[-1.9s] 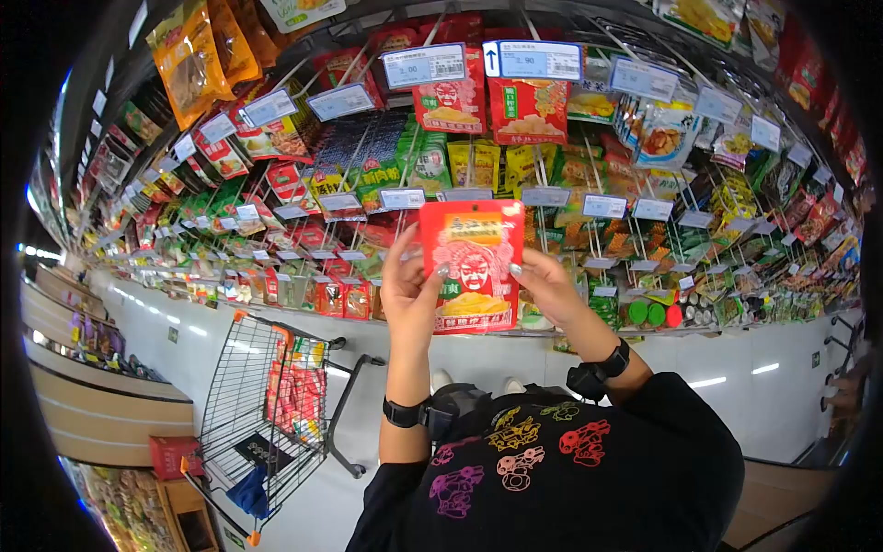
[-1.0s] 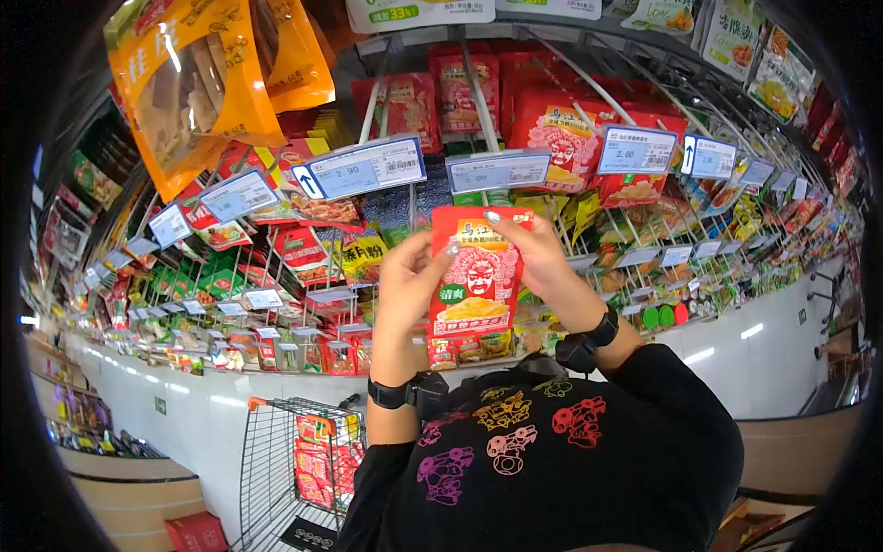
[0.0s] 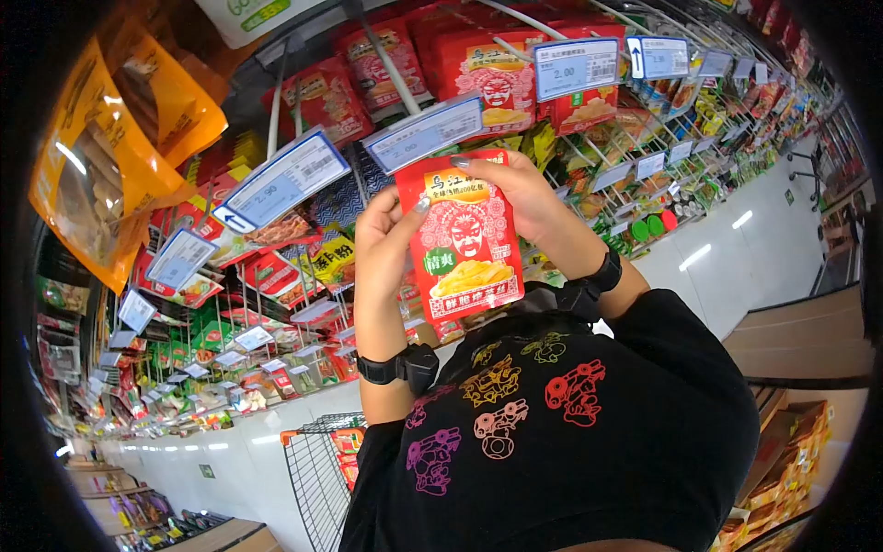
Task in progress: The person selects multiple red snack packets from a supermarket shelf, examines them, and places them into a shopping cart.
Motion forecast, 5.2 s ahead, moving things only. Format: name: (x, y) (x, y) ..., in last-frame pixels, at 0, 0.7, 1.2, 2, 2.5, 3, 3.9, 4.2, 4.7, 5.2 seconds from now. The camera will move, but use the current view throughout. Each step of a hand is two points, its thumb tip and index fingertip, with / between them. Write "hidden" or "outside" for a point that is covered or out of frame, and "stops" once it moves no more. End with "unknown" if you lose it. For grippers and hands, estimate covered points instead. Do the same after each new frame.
red snack packet with green label: (459, 237) (488, 212) (529, 151) (520, 129) (512, 122) (494, 79) (491, 99) stops
left hand: (423, 207)/(422, 185) (463, 198)/(463, 171) (510, 138)/(507, 124) (503, 95)/(493, 72) (500, 99)/(492, 82) (484, 101)/(469, 85) (563, 421)/(551, 419) (514, 517)/(509, 514) outside/(433, 550) (377, 524)/(380, 518)
right hand: (467, 166)/(457, 165) (493, 152)/(486, 143) (551, 106)/(549, 91) (548, 72)/(553, 52) (543, 73)/(540, 48) (556, 108)/(560, 79) (536, 400)/(536, 402) (503, 498)/(506, 498) (418, 526)/(420, 525) (364, 489)/(369, 489)

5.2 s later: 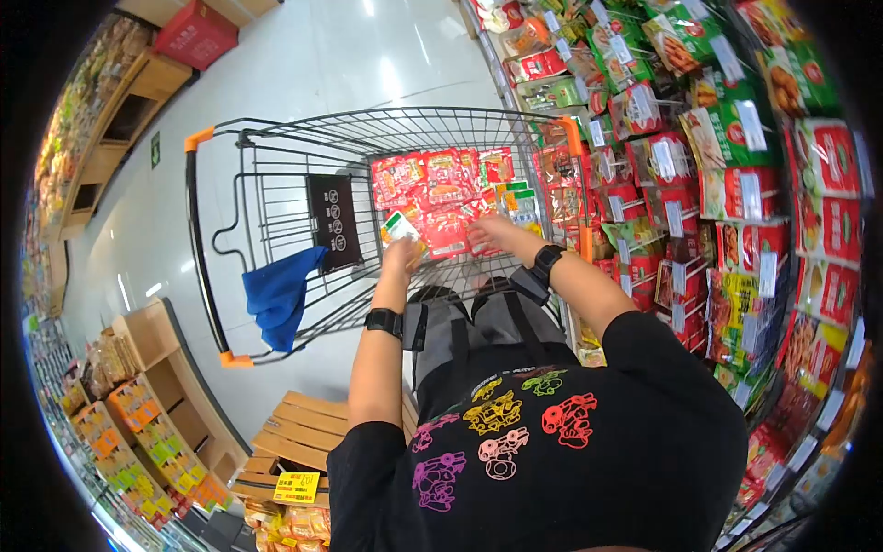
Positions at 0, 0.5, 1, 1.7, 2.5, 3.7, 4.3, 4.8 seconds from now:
red snack packet with green label: (446, 232) (444, 227) (445, 229) (390, 253) (582, 526) (712, 493) (749, 466) (761, 453)
left hand: (407, 238)/(412, 237) (419, 233)/(424, 237) (434, 241)/(432, 248) (369, 333)/(381, 306) (570, 538)/(566, 543) (727, 506)/(729, 504) (764, 480)/(767, 478) (768, 463)/(775, 463)
right hand: (471, 225)/(469, 231) (459, 230)/(460, 234) (452, 232)/(450, 230) (474, 331)/(450, 289) outside/(631, 535) (725, 514)/(725, 510) (757, 490)/(760, 493) (751, 485)/(753, 488)

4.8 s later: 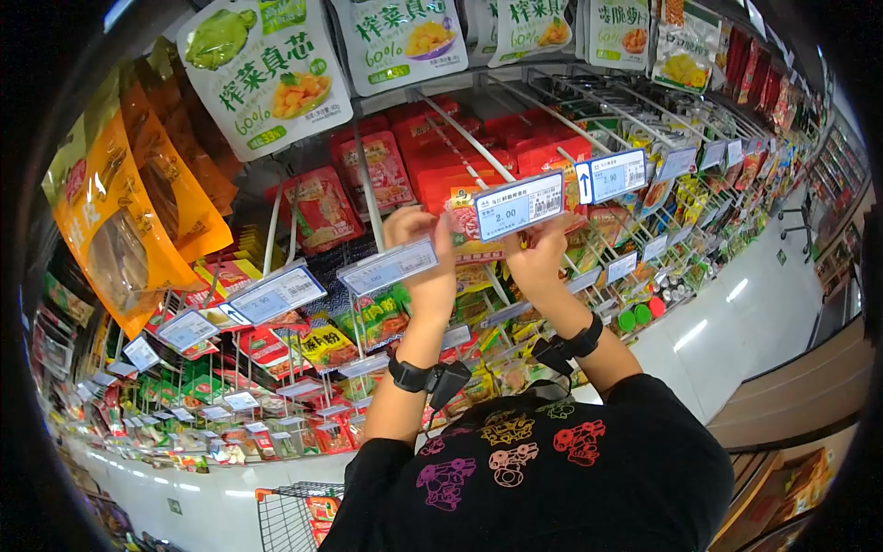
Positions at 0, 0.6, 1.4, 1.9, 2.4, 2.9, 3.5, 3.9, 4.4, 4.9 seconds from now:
red snack packet with dark label: (330, 539) (330, 539) (330, 539) (330, 539) (330, 539) (331, 540) (335, 538) (303, 547) outside outside
left hand: (442, 221)/(426, 211) (475, 298)/(454, 274) (456, 539)/(456, 538) outside outside outside outside outside outside outside
right hand: (509, 221)/(517, 205) (504, 271)/(501, 243) (437, 538)/(431, 538) outside (294, 541)/(300, 542) (314, 538)/(319, 536) (326, 543)/(325, 540) (286, 550)/(286, 546) outside outside

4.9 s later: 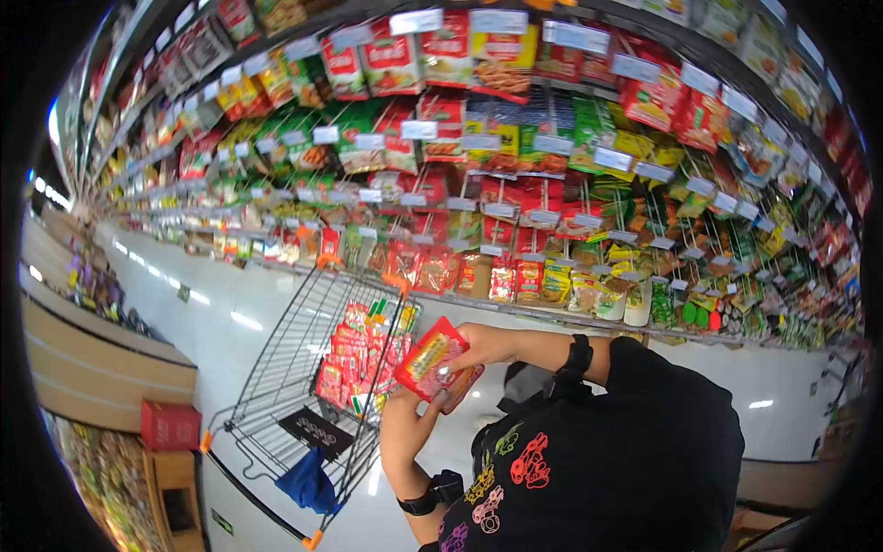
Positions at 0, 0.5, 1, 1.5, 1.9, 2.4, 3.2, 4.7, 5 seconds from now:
red snack packet with dark label: (433, 360) (657, 281) (662, 184) (622, 105) (620, 96) (617, 89) (611, 69) (606, 75) (606, 75)
left hand: (446, 399)/(437, 391) (654, 295)/(645, 293) (656, 183)/(653, 183) (612, 103)/(608, 103) (604, 98)/(602, 95) (600, 91)/(603, 84) (601, 91)/(598, 74) (335, 407)/(335, 403) (329, 385)/(333, 379)
right hand: (448, 372)/(437, 366) (670, 246)/(665, 246) (676, 154)/(672, 152) (635, 82)/(636, 73) (633, 76)/(637, 70) (637, 62)/(639, 60) (632, 113)/(632, 100) (356, 345)/(354, 347) (340, 333)/(344, 336)

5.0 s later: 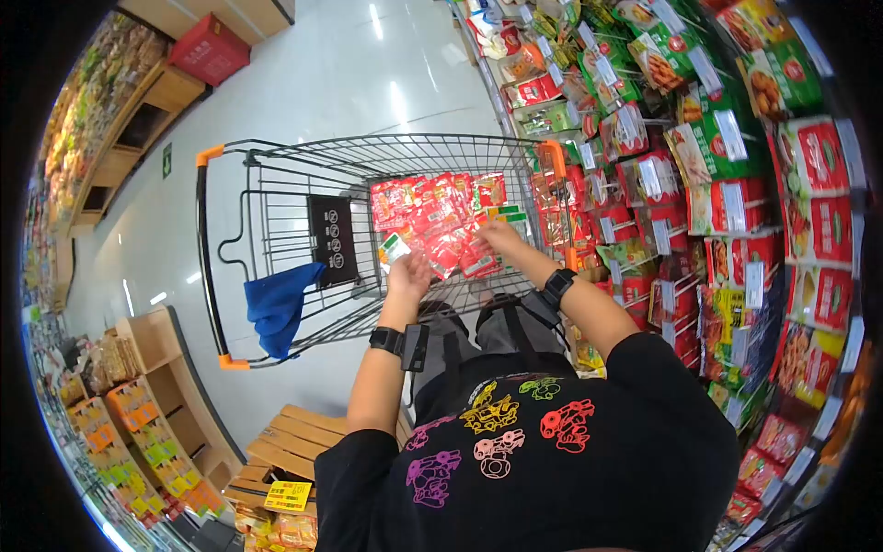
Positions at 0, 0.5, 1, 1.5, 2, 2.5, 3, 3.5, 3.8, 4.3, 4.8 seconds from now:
red snack packet with dark label: (436, 210) (436, 210) (425, 219) (443, 209) (584, 361) (556, 505) (561, 456) (567, 494) (605, 508) (654, 527) (704, 502)
left hand: (406, 255)/(415, 250) (399, 223)/(401, 225) (412, 220)/(412, 222) (422, 231)/(422, 229) (543, 490)/(558, 386) outside/(606, 523) (548, 522)/(574, 478) (535, 533)/(567, 534) (593, 538)/(621, 532) (660, 539)/(682, 524) (717, 497)/(714, 493)
right hand: (477, 229)/(476, 235) (443, 209)/(442, 210) (435, 208)/(437, 201) (460, 230)/(457, 224) (591, 451)/(600, 450) outside outside/(638, 538) (601, 534)/(605, 514) (633, 538)/(637, 520) (681, 546)/(690, 527) (716, 517)/(716, 518)

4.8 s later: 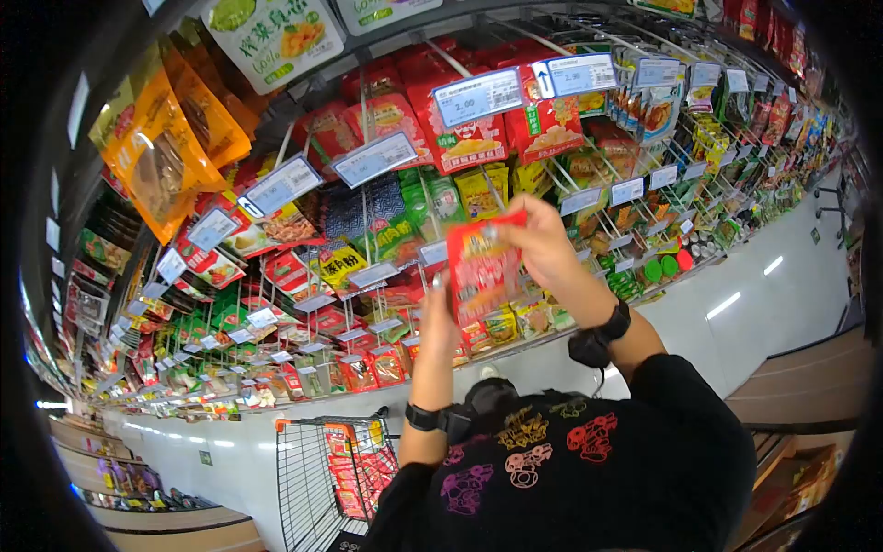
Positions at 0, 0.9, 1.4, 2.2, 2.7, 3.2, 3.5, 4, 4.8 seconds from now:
red snack packet with dark label: (487, 266) (381, 174) (388, 166) (389, 166) (389, 166) (389, 166) hidden hidden hidden
left hand: (440, 272)/(462, 258) (379, 185)/(383, 171) (369, 167)/(378, 160) (456, 353)/(444, 342) outside unknown
right hand: (498, 228)/(507, 218) (382, 148)/(385, 140) (391, 130)/(389, 115) (474, 329)/(466, 319) (407, 473)/(404, 474) (359, 536)/(360, 535) (322, 484)/(325, 485) (355, 437)/(361, 426) (353, 444)/(365, 442)

